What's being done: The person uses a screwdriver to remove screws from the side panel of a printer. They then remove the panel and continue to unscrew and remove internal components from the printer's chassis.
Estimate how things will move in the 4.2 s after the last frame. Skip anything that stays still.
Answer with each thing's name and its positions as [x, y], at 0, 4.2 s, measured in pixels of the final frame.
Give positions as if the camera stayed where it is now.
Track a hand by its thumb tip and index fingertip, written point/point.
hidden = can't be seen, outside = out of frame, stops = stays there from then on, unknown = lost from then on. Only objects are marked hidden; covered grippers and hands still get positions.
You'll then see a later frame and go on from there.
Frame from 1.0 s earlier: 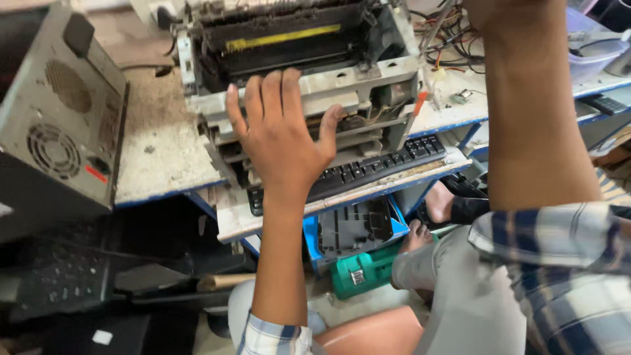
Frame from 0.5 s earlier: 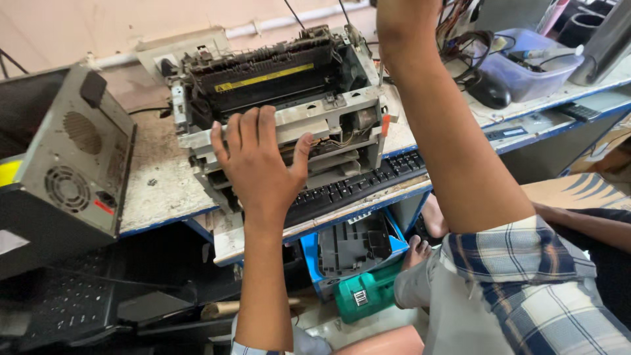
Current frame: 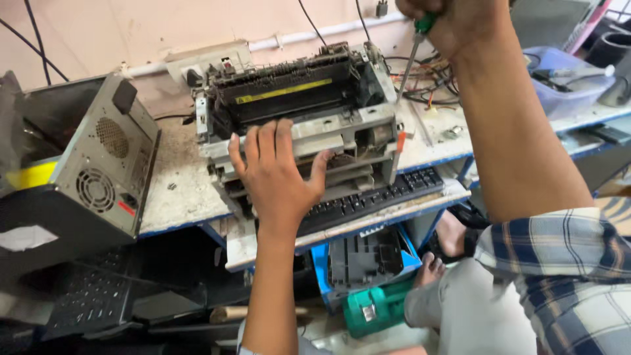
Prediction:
green-handled screwdriver: [419, 35] [433, 72]
left hand: [328, 147]/[287, 121] [404, 95]/[399, 69]
right hand: outside [465, 66]/[477, 55]

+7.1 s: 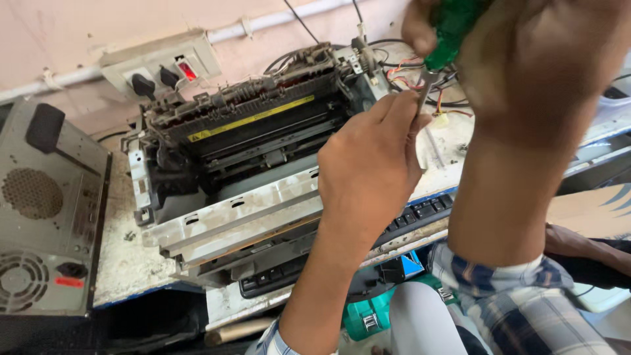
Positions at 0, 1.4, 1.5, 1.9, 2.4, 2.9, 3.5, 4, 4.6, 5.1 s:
green-handled screwdriver: [437, 61] [436, 21] [450, 22] [457, 29] [463, 48] outside [443, 47] [430, 25] outside [428, 41]
left hand: [418, 118]/[415, 101] [442, 108]/[420, 95] [441, 109]/[420, 94] [438, 115]/[417, 104] [436, 116]/[425, 107] [413, 118]/[412, 107] [423, 113]/[416, 110] [422, 112]/[409, 116] [410, 124]/[403, 119] [426, 112]/[408, 107]

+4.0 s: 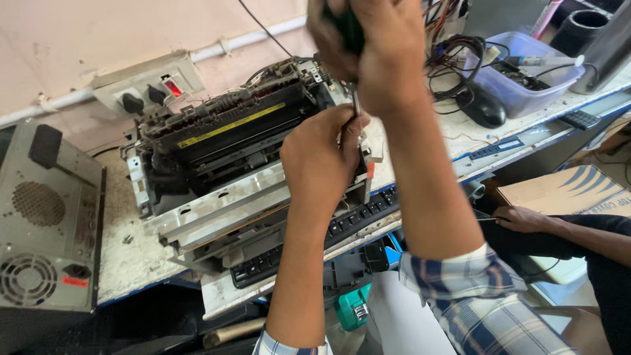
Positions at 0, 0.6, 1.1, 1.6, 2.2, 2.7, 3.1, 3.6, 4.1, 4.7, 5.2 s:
green-handled screwdriver: [351, 54] outside [350, 65] [385, 60] [392, 41] [391, 57] [373, 76] [375, 81] [376, 72] [375, 5] [384, 19]
left hand: [363, 118]/[355, 121] [356, 127]/[352, 125] [364, 117]/[352, 114] [377, 113]/[369, 102] [373, 90]/[379, 77] [377, 93]/[383, 77] [371, 97]/[374, 89] [373, 97]/[364, 86] [379, 94]/[367, 82] [375, 97]/[366, 87] [370, 108]/[367, 89]
right hand: outside/[364, 41] outside/[352, 7] outside/[369, 13] outside outside outside outside/[412, 7] outside/[385, 28] outside/[372, 7] outside outside

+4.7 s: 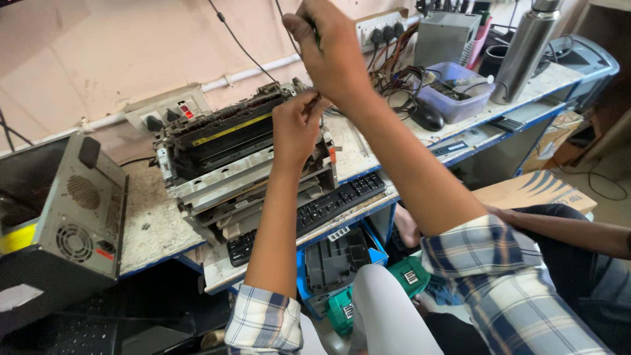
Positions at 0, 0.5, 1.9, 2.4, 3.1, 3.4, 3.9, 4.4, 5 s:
green-handled screwdriver: [315, 44] [320, 51] [418, 61] [367, 144] [348, 154] [357, 158] [360, 164] [360, 97] [125, 150]
left hand: [328, 102]/[322, 97] [325, 109]/[321, 97] [329, 124]/[332, 106] [319, 123]/[322, 111] [320, 111]/[327, 104] [204, 133]/[199, 132] [163, 233]/[161, 235] [134, 221]/[145, 203] [142, 196]/[176, 184]
right hand: [290, 18]/[305, 28] [293, 30]/[301, 20] [463, 38]/[454, 31] [370, 118]/[361, 117] [344, 129]/[333, 130] [347, 129]/[339, 133] [352, 134]/[342, 134] [352, 51]/[343, 50] [55, 114]/[55, 112]

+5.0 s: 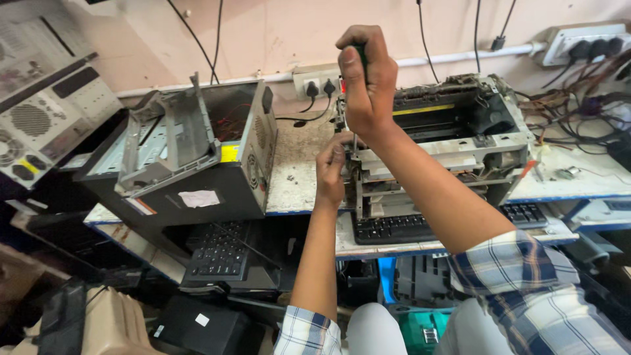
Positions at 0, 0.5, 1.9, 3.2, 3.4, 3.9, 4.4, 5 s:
green-handled screwdriver: [358, 99] [356, 111] [332, 89] [346, 95] [343, 90] [343, 104] [349, 108] [342, 101]
left hand: [339, 144]/[359, 145] [347, 143]/[357, 145] [355, 137]/[363, 146] [347, 132]/[354, 148] [349, 131]/[355, 144] [350, 129]/[354, 123] stops
right hand: [351, 49]/[344, 47] [350, 54]/[343, 53] [332, 45]/[321, 79] [330, 38]/[328, 35] [320, 67]/[338, 41] [330, 67]/[326, 55] [341, 75]/[336, 63] [339, 53]/[337, 73]

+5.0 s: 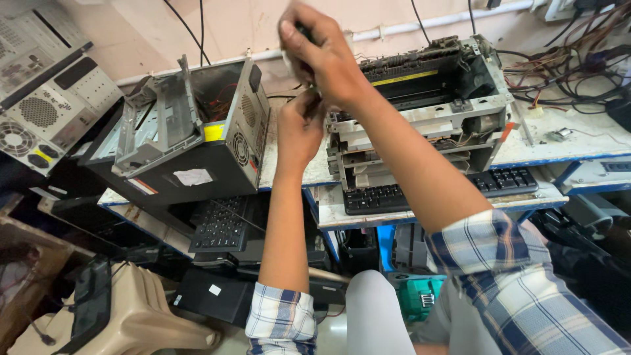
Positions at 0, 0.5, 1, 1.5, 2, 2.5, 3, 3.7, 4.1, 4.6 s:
green-handled screwdriver: [308, 74] [303, 67] [297, 61] [298, 34] [302, 44] [302, 54] [381, 55] [561, 72] [525, 64] [492, 65]
left hand: [328, 103]/[327, 96] [330, 104]/[320, 110] [320, 102]/[314, 100] [318, 108]/[317, 102] [325, 105]/[321, 96] [333, 115]/[325, 104] [325, 127]/[325, 120] [285, 160]/[283, 158] [335, 111]/[328, 99] [438, 140]/[421, 107]
right hand: [289, 26]/[293, 46] outside/[291, 38] [276, 2]/[285, 48] [263, 15]/[285, 29] [261, 33]/[290, 39] [266, 37]/[285, 21] [382, 26]/outside [596, 35]/[620, 17] [529, 31]/outside [483, 38]/[513, 1]

